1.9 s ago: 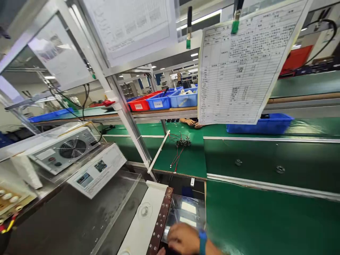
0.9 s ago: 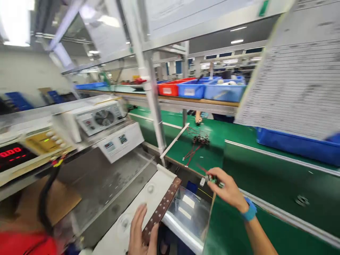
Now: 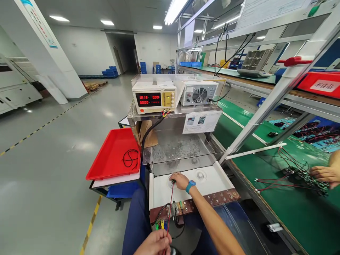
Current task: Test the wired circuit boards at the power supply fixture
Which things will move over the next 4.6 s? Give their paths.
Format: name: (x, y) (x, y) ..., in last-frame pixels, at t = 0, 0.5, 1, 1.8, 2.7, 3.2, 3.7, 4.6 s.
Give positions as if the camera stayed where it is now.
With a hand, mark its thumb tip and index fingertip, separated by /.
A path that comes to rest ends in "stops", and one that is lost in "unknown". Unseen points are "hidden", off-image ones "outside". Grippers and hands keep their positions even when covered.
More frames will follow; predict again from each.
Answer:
round circuit board with red-black leads: (173, 181) (175, 181) (177, 181) (175, 181) (216, 172) (317, 193) (315, 187) hidden
round circuit board with red-black leads: hidden hidden hidden hidden hidden hidden outside (176, 181)
left hand: (170, 236)/(169, 241) (181, 199)/(179, 201) (183, 194)/(181, 195) (184, 195)/(179, 197) (177, 185)/(173, 184) unknown
right hand: (178, 182)/(169, 181) (175, 184)/(171, 179) (175, 184)/(171, 179) (174, 184)/(172, 182) (209, 169)/(210, 164) (311, 194)/(323, 192) outside (175, 183)/(169, 181)

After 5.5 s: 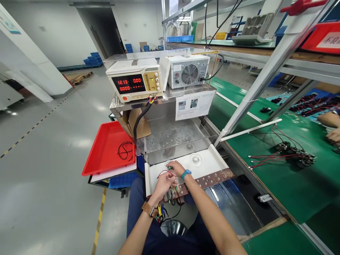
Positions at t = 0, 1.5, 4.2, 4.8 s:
round circuit board with red-black leads: (170, 168) (169, 168) (307, 160) hidden
round circuit board with red-black leads: hidden hidden outside (184, 185)
left hand: (177, 175)/(175, 177) (179, 179)/(173, 183) (182, 171)/(177, 170) (168, 169)/(171, 169)
right hand: (171, 170)/(165, 167) (171, 170)/(164, 168) outside (183, 195)/(180, 183)

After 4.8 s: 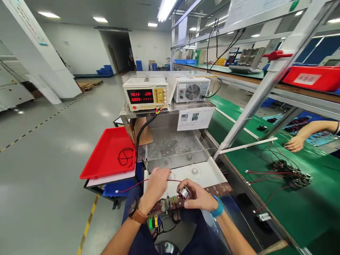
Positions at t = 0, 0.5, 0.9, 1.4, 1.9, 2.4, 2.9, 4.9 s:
round circuit board with red-black leads: (184, 192) (169, 177) stops
left hand: (169, 176)/(172, 176) (146, 206)/(145, 214) (170, 229)/(171, 242) (169, 188)/(169, 191) (177, 186)/(173, 190) (178, 188)/(171, 194) stops
right hand: (183, 201)/(181, 191) (170, 179)/(164, 171) (170, 179)/(160, 175) (168, 181)/(166, 174) (168, 180)/(167, 176) (168, 180)/(167, 176) (168, 179)/(168, 177) (279, 249)/(281, 243)

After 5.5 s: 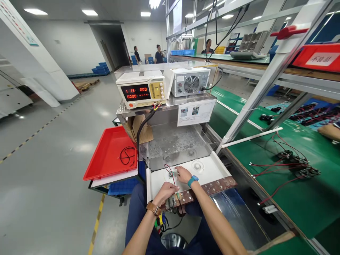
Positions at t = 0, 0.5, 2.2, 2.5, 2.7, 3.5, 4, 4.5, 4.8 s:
round circuit board with red-black leads: (173, 174) (172, 176) outside outside hidden hidden hidden hidden hidden
round circuit board with red-black leads: hidden hidden outside outside outside (172, 173) (170, 174) (172, 174) (173, 173)
right hand: (179, 174)/(175, 169) (171, 179)/(170, 172) outside outside outside (174, 177)/(170, 168) (175, 174)/(168, 174) (171, 177)/(170, 172) (171, 176)/(171, 173)

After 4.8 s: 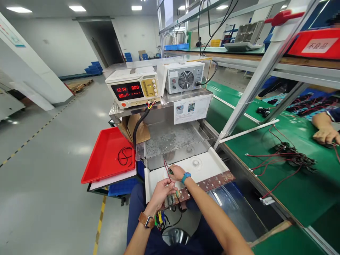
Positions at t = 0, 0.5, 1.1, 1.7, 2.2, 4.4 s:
left hand: (176, 182)/(175, 183) (174, 181)/(172, 182) (180, 182)/(175, 187) (180, 183)/(176, 188) (180, 183)/(176, 189) (172, 175)/(171, 174)
right hand: (169, 175)/(169, 171) (169, 176)/(170, 172) (169, 176)/(170, 171) (169, 176)/(170, 172) (169, 176)/(170, 172) outside

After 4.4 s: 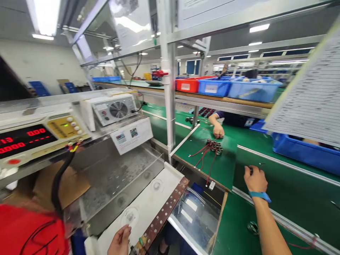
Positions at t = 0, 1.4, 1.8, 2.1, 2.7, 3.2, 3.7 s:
round circuit board with red-black leads: (250, 171) (124, 224) (126, 221) (128, 220) stops
left hand: (129, 224)/(129, 223) outside (130, 230)/(137, 234) (135, 226)/(135, 230) (138, 231)/(138, 239) (140, 228)/(139, 238) (140, 229)/(139, 239)
right hand: (246, 167)/(247, 167) (132, 222)/(123, 223) (130, 223)/(124, 223) stops

